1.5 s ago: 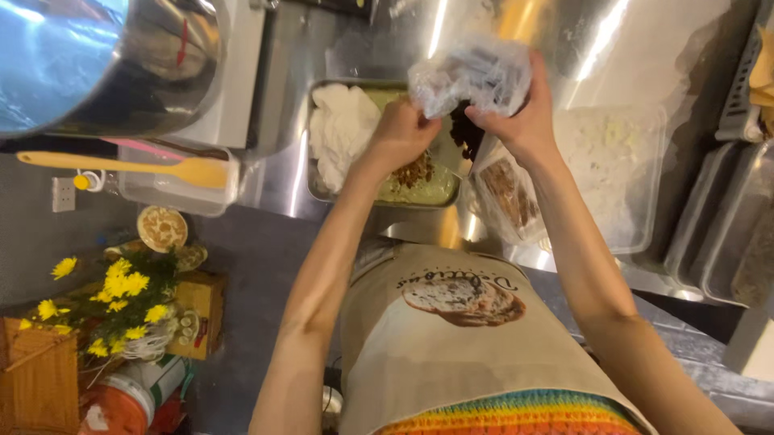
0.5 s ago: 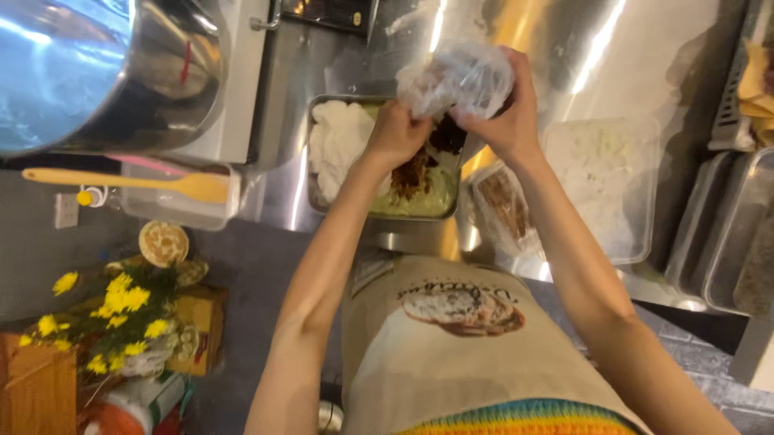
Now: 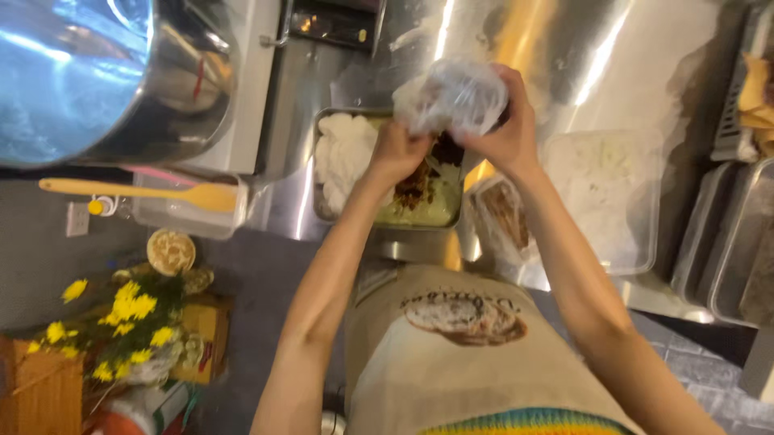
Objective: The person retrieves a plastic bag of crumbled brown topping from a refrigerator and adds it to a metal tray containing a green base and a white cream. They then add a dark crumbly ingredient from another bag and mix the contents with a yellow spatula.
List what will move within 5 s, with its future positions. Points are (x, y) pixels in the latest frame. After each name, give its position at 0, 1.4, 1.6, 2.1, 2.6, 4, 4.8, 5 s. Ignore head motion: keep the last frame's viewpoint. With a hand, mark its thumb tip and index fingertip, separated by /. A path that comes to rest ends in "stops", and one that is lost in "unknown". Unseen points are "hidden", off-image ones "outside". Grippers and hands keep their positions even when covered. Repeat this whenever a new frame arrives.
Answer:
plastic-wrapped tub of dark crumbly pieces: (453, 99) (447, 108) (442, 97) (439, 96) (437, 108) (550, 52) (573, 42) (586, 33)
left hand: (426, 121)/(427, 112) (419, 137)/(418, 117) (416, 130)/(417, 108) (413, 138)/(410, 122) (415, 131)/(413, 115) (539, 40)/(535, 24) (577, 43)/(579, 17) (585, 54)/(605, 19)
right hand: (450, 119)/(488, 57) (450, 134)/(479, 63) (447, 134)/(469, 65) (443, 141)/(468, 74) (443, 135)/(465, 64) (617, 58)/(622, 43) (609, 33)/(614, 21) (608, 55)/(615, 42)

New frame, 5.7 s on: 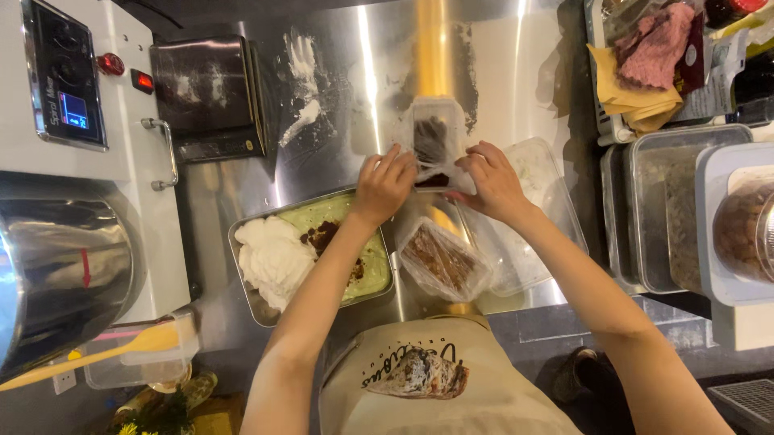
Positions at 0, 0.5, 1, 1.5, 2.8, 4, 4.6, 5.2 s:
plastic-wrapped tub of dark crumbly pieces: (433, 141) (432, 134) (436, 131) (443, 128) (454, 141) stops
metal tray with green base and white cream: (310, 255) (310, 255) (310, 255) (310, 255) (310, 255) (319, 256) (314, 270) (311, 277)
left hand: (410, 171)/(410, 168) (401, 196)/(413, 188) (432, 193)/(425, 182) (443, 181)/(445, 176) (127, 365)/(139, 352) (264, 220)/(267, 211) (256, 289)/(257, 294) (280, 240)/(268, 227)
right hand: (449, 194)/(457, 163) (453, 189)/(457, 185) (481, 162)/(478, 163) (479, 152)/(476, 156) (158, 369)/(162, 357) (363, 304)/(357, 309) (359, 226)/(363, 232) (320, 232)/(324, 210)

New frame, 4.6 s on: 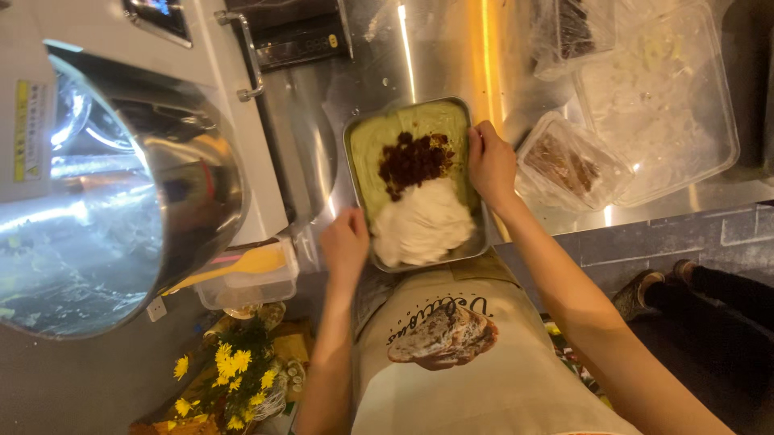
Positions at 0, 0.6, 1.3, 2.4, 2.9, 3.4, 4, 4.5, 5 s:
metal tray with green base and white cream: (416, 185) (416, 192) (414, 189) (413, 189) (408, 188) (406, 197) (406, 197) (413, 190) (414, 188)
yellow spatula: (223, 272) (223, 272) (223, 272) (223, 272) (223, 272) (214, 274) (266, 312) (321, 214) (325, 216)
left hand: (360, 207)/(359, 213) (385, 150)/(367, 137) (384, 156)/(356, 144) (392, 157)/(350, 149) (306, 269)/(304, 258) (208, 283)/(193, 270) (263, 333)/(259, 304) (320, 226)/(325, 186) (324, 222)/(328, 185)
right hand: (472, 129)/(475, 136) (432, 137)/(435, 110) (426, 133)/(429, 106) (413, 137)/(430, 108) (402, 152)/(392, 127) (362, 188)/(345, 170) (363, 187)/(351, 165) (435, 127)/(427, 101) (441, 126)/(430, 98)

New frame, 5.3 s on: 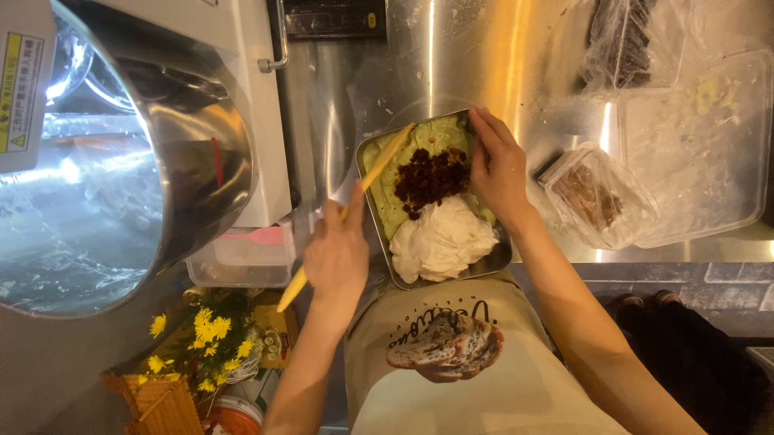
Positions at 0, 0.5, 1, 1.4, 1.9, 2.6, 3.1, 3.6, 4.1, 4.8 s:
yellow spatula: (345, 215) (364, 206) (388, 199) (404, 195) (409, 211) (360, 241) (342, 224) (340, 229) (363, 205) (411, 219)
left hand: (344, 220)/(355, 183) (372, 216)/(382, 174) (398, 201)/(403, 161) (409, 190)/(408, 150) (409, 195)/(403, 181) (358, 244)/(374, 204) (348, 228)/(351, 185) (351, 229)/(350, 186) (375, 191)/(360, 181) (426, 205)/(415, 196)
right hand: (478, 140)/(471, 110) (474, 150)/(465, 120) (479, 166)/(470, 143) (474, 162)/(469, 130) (495, 155)/(483, 138) (451, 150)/(442, 121) (424, 175)/(413, 147) (422, 178)/(415, 152) (420, 181)/(419, 157) (433, 192)/(426, 163)

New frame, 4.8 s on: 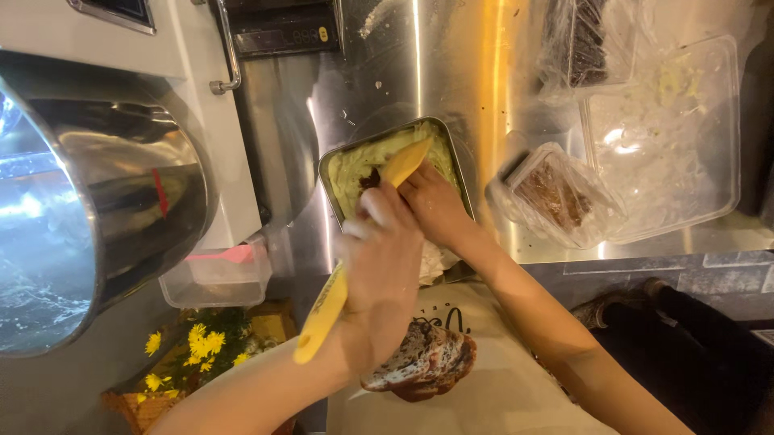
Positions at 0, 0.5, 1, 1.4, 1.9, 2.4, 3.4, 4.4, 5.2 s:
yellow spatula: (364, 236) (405, 185) (408, 189) (413, 201) (407, 215) (383, 224) (316, 256) (314, 226) (316, 234)
left hand: (377, 221)/(365, 213) (400, 193)/(385, 185) (402, 187)/(389, 182) (401, 189)/(395, 158) (408, 209)/(402, 171) (380, 222)/(374, 218) (319, 272)/(316, 233) (325, 207)/(310, 184) (325, 257)/(329, 267)
right hand: (396, 203)/(387, 174) (384, 200)/(384, 196) (454, 215)/(455, 188) (445, 196)/(454, 156) (460, 182)/(460, 154) (428, 153)/(409, 148) (381, 176)/(366, 162) (363, 186)/(352, 163) (379, 187)/(382, 150)

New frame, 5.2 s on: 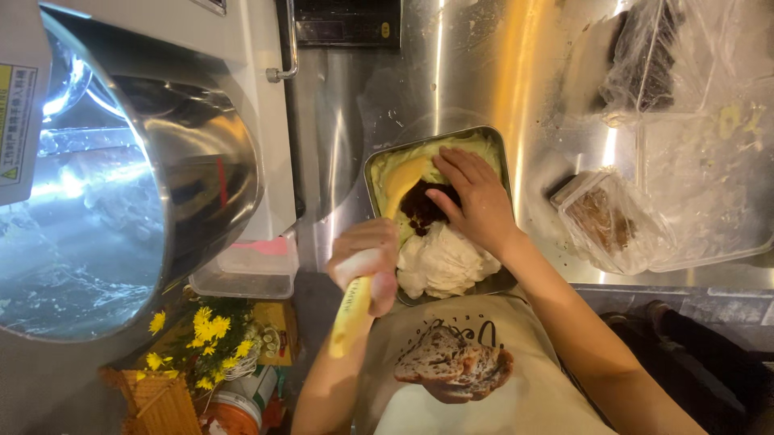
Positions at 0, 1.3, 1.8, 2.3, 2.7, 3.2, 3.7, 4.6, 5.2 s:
yellow spatula: (379, 242) (470, 203) (426, 273) (414, 231) (415, 243) (393, 251) (397, 227) (326, 183) (364, 197)
left hand: (392, 268)/(385, 275) (513, 201)/(482, 222) (469, 312)/(442, 324) (455, 247)/(423, 267) (463, 252)/(427, 272) (432, 255)/(398, 277) (448, 234)/(415, 252) (328, 152)/(337, 186) (377, 173)/(382, 202)
right hand: (430, 194)/(437, 157) (465, 207)/(472, 168) (451, 161)/(433, 149) (444, 173)/(433, 153) (445, 173)/(433, 153) (436, 170)/(429, 150) (426, 177)/(413, 162) (427, 181)/(423, 155) (418, 192)/(411, 173)

